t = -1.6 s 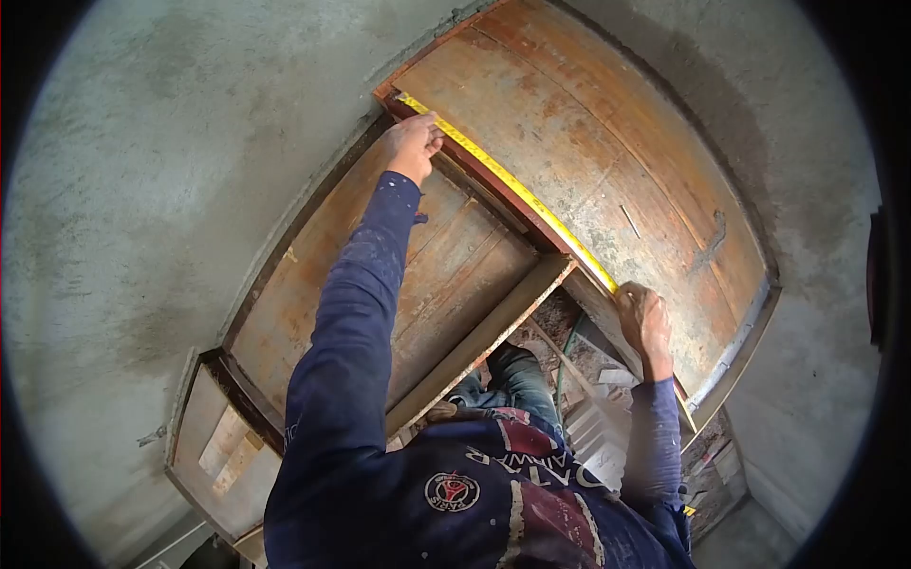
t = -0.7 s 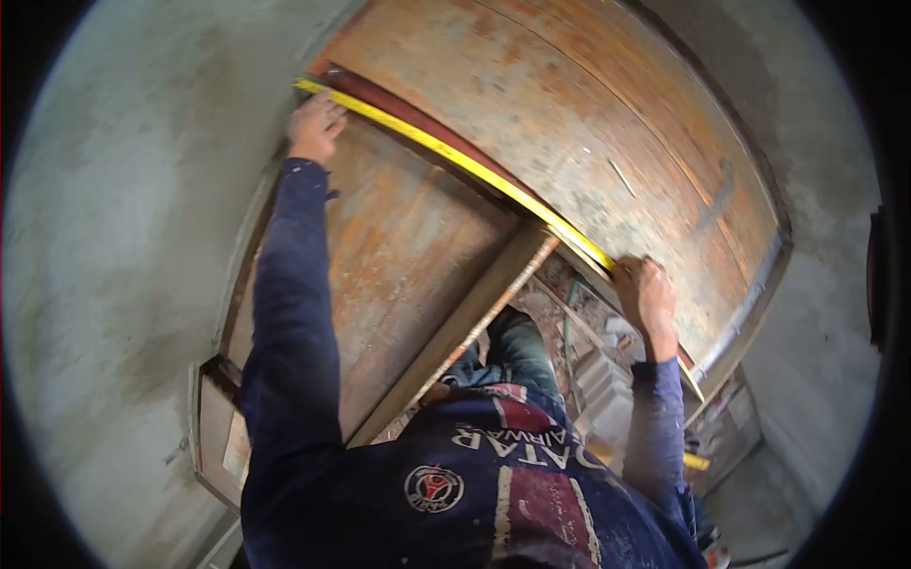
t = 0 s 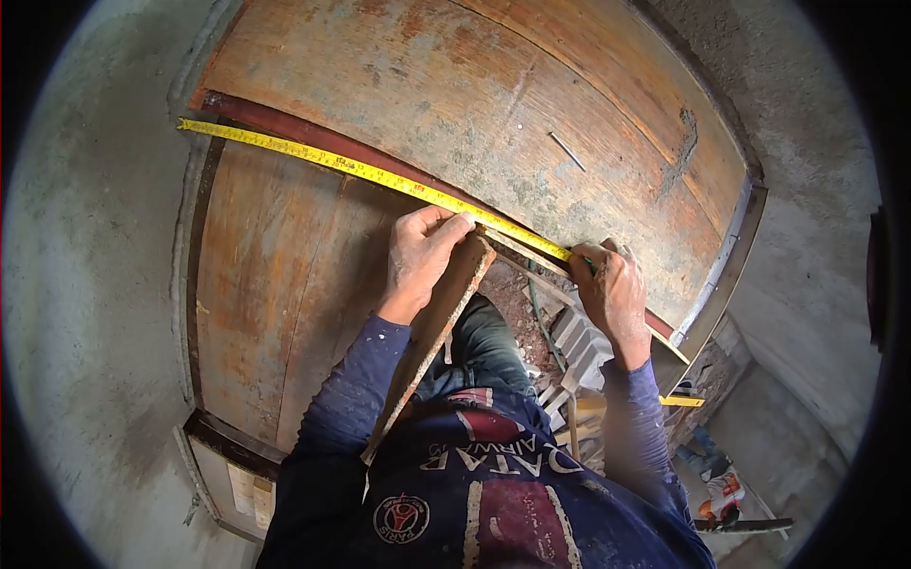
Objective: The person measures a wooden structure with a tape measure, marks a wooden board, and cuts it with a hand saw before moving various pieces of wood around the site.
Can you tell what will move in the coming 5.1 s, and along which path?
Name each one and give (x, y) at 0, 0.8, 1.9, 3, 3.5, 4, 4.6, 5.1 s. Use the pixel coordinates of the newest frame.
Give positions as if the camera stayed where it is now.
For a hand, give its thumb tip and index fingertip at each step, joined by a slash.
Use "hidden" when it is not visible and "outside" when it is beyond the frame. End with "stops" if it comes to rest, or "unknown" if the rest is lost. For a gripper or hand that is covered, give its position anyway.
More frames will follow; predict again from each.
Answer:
pink tape measure with yellow blade: (578, 262) (578, 253) (554, 469) (537, 391) (549, 401) hidden hidden (578, 386)
long weathered wooden board: hidden hidden (612, 423) (553, 276) (623, 326) (611, 357) stops
left hand: (468, 217)/(468, 223) (339, 306)/(340, 302) (565, 447)/(571, 437) (561, 299)/(559, 287) (650, 379)/(642, 374) (642, 346)/(641, 343) (613, 361)/(618, 356) (567, 391)/(583, 390)
right hand: (579, 261)/(583, 253) (579, 254)/(581, 247) (553, 469)/(568, 458) (534, 390)/(536, 386) (547, 397)/(552, 393) (566, 407)/(576, 413) (587, 410)/(598, 415) (588, 388)/(587, 388)

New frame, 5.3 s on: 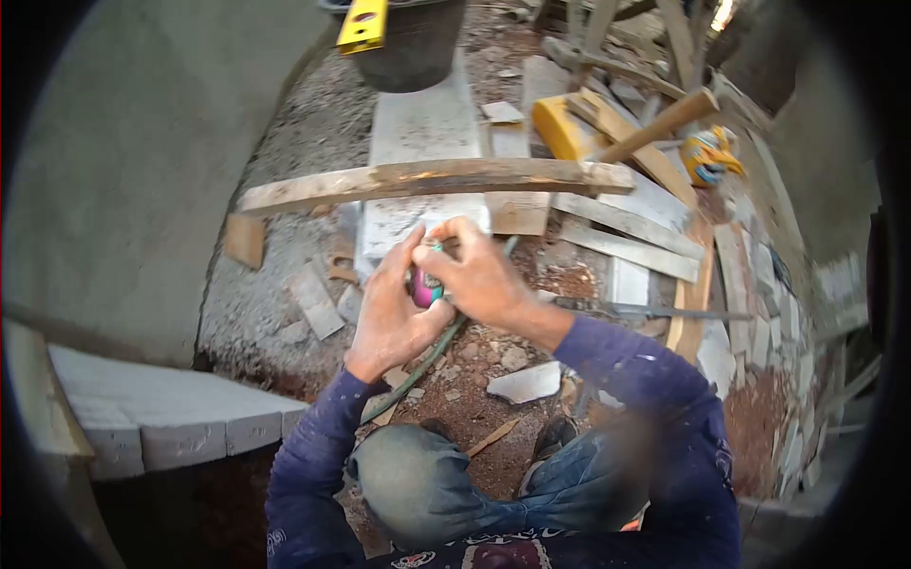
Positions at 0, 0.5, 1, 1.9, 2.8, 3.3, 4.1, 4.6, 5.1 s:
pink tape measure with yellow blade: (427, 284) (250, 171) (225, 204) (237, 199) (237, 205) (235, 203) (237, 201) (235, 195) (232, 210)
left hand: (444, 299)/(417, 223) (257, 173)/(259, 170) (236, 203)/(241, 201) (245, 198)/(249, 197) (240, 204)/(249, 201) (242, 202)/(249, 201) (243, 201)/(248, 198) (236, 203)/(259, 191) (236, 215)/(255, 204)
right hand: (426, 250)/(442, 240) (493, 131)/(497, 134) (504, 165)/(512, 168) (513, 171)/(516, 173) (539, 169)/(539, 171) (532, 169)/(534, 171) (533, 175)/(535, 179) (525, 164)/(525, 168) (521, 153)/(523, 154)

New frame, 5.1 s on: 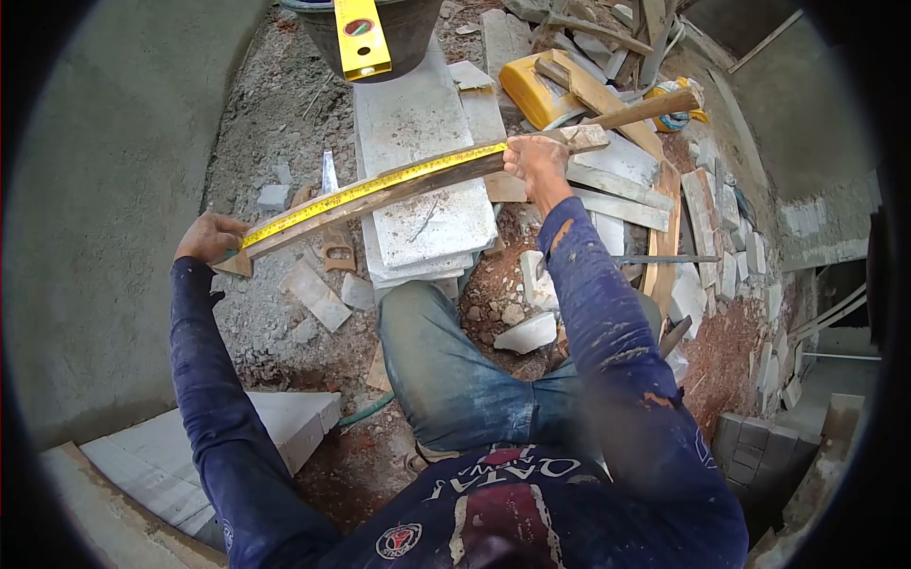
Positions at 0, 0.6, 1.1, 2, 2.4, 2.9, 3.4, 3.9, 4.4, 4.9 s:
pink tape measure with yellow blade: (232, 248) (239, 231) (245, 242) (438, 311) (577, 264) (562, 225) (553, 237) stops
long weathered wooden board: (410, 188) (410, 188) (410, 188) (410, 188) (410, 188) (433, 224) (447, 249) (452, 244) (417, 201) (398, 161)
left hand: (232, 247)/(247, 227) (245, 235)/(239, 214) (260, 262)/(250, 227) (498, 329)/(432, 252) (536, 215)/(521, 189) (503, 177)/(488, 145) (500, 176)/(490, 143) (494, 179)/(508, 149) (491, 170)/(503, 148) (498, 168)/(507, 148)
right hand: (512, 140)/(514, 141) (509, 147)/(512, 150) (509, 145)/(514, 146) (488, 292)/(481, 282) (576, 249)/(575, 248) (559, 227)/(564, 212) (551, 228)/(562, 221) (558, 228)/(570, 216) (572, 301)/(576, 300) (584, 392)/(591, 395)

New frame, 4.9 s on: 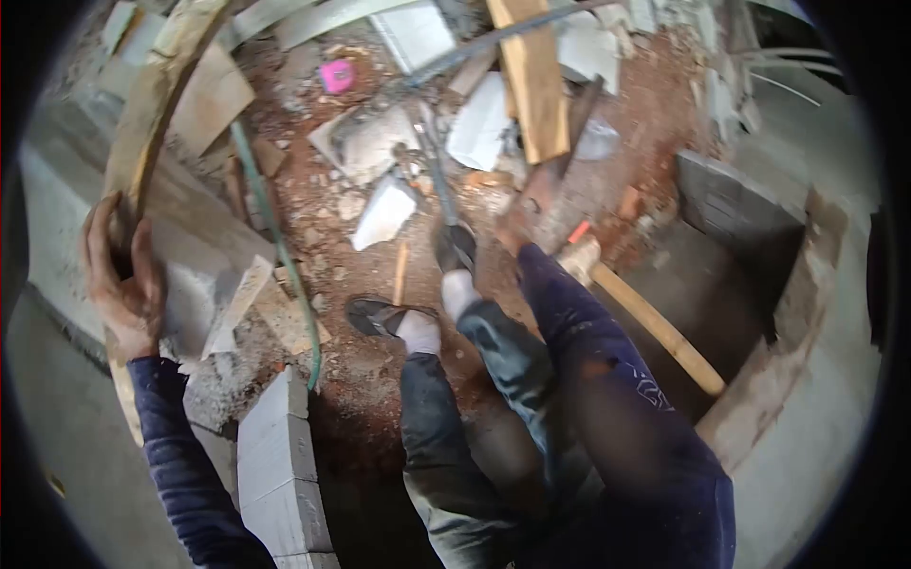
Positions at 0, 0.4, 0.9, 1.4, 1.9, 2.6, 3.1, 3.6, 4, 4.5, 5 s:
long weathered wooden board: (128, 178) (149, 186) (161, 182) (177, 196) (172, 198) (182, 197) (201, 194) (209, 204) (215, 207) (217, 203) (222, 205)
hand saw with wooden handle: (552, 168) (555, 164) (572, 188) (597, 296) (125, 348) hidden hidden hidden hidden hidden hidden
left hand: (132, 223)/(112, 192) (141, 228)/(114, 198) (139, 229)/(115, 195) (141, 234)/(116, 197) (102, 208)/(97, 187) (115, 190)/(119, 190) (111, 193)/(124, 192) (103, 193)/(131, 199) (111, 195)/(137, 200) (152, 212)/(131, 192) (158, 229)/(136, 200)
right hand: (495, 215)/(505, 211) (512, 216)/(518, 216) (577, 232)/(569, 232) (692, 428)/(685, 370) (334, 412)/(315, 309) (261, 460)/(210, 421) (257, 481)/(227, 441) (153, 474)/(122, 378) (155, 481)/(96, 392) (105, 358)/(77, 331) (76, 337)/(59, 298)

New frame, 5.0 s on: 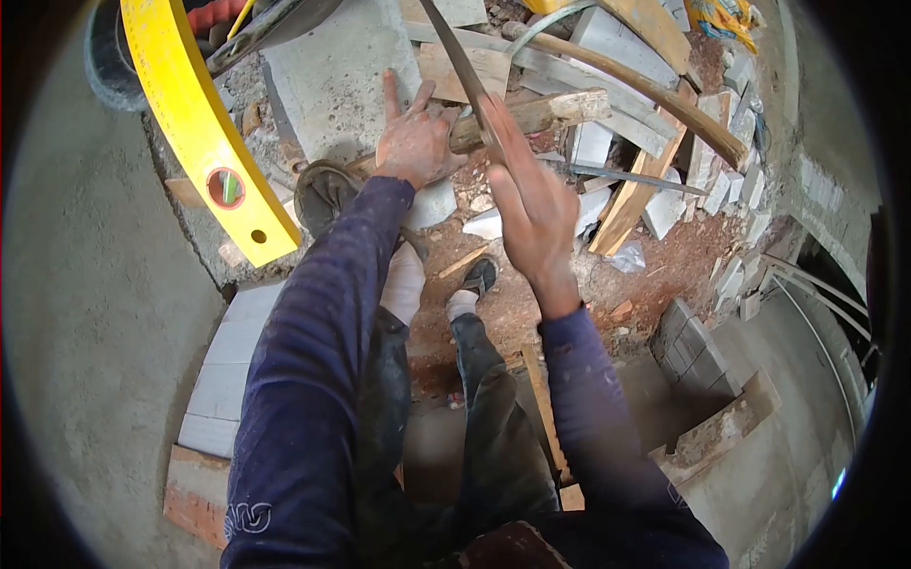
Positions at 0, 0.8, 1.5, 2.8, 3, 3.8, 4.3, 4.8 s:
hand saw with wooden handle: (477, 97) (471, 95) (470, 95) (519, 205) (487, 128) (472, 88) (483, 110) (510, 180)
right hand: (501, 207)/(500, 180) (496, 220)/(502, 173) (491, 172)/(500, 117) (551, 323)/(553, 272) (514, 228)/(516, 207) (504, 203)/(508, 203) (513, 200)/(509, 174) (538, 282)/(530, 254)

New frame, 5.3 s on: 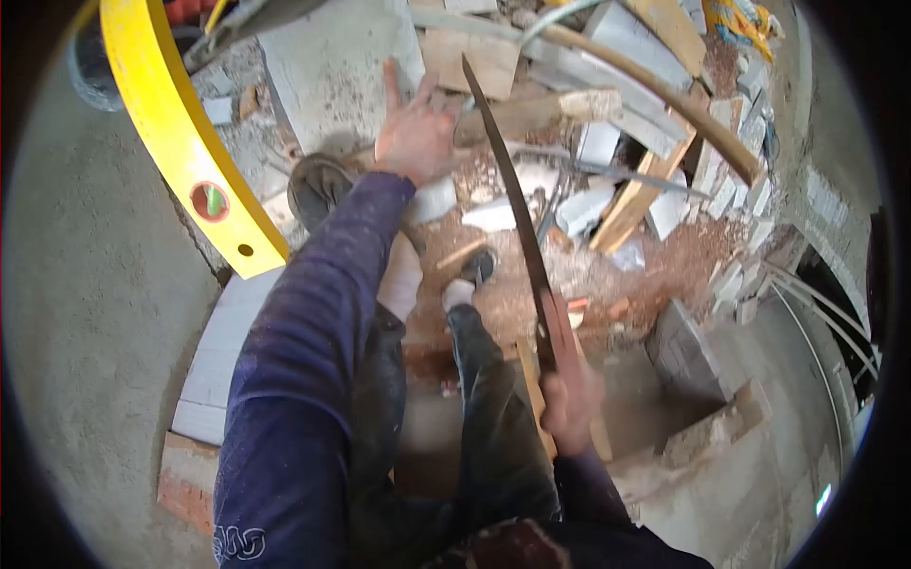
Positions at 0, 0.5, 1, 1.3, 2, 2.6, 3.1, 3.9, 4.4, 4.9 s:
hand saw with wooden handle: (527, 235) (530, 253) (523, 232) (523, 234) (471, 83) (521, 224) (534, 268) (503, 164) (528, 234) (535, 272)
right hand: (547, 370)/(565, 302) (547, 390)/(564, 321) (550, 361)/(561, 296) (548, 371)/(560, 309) (504, 202)/(507, 204) (545, 351)/(555, 292) (564, 410)/(576, 342) (521, 274)/(521, 232) (551, 347)/(563, 274) (552, 382)/(570, 308)

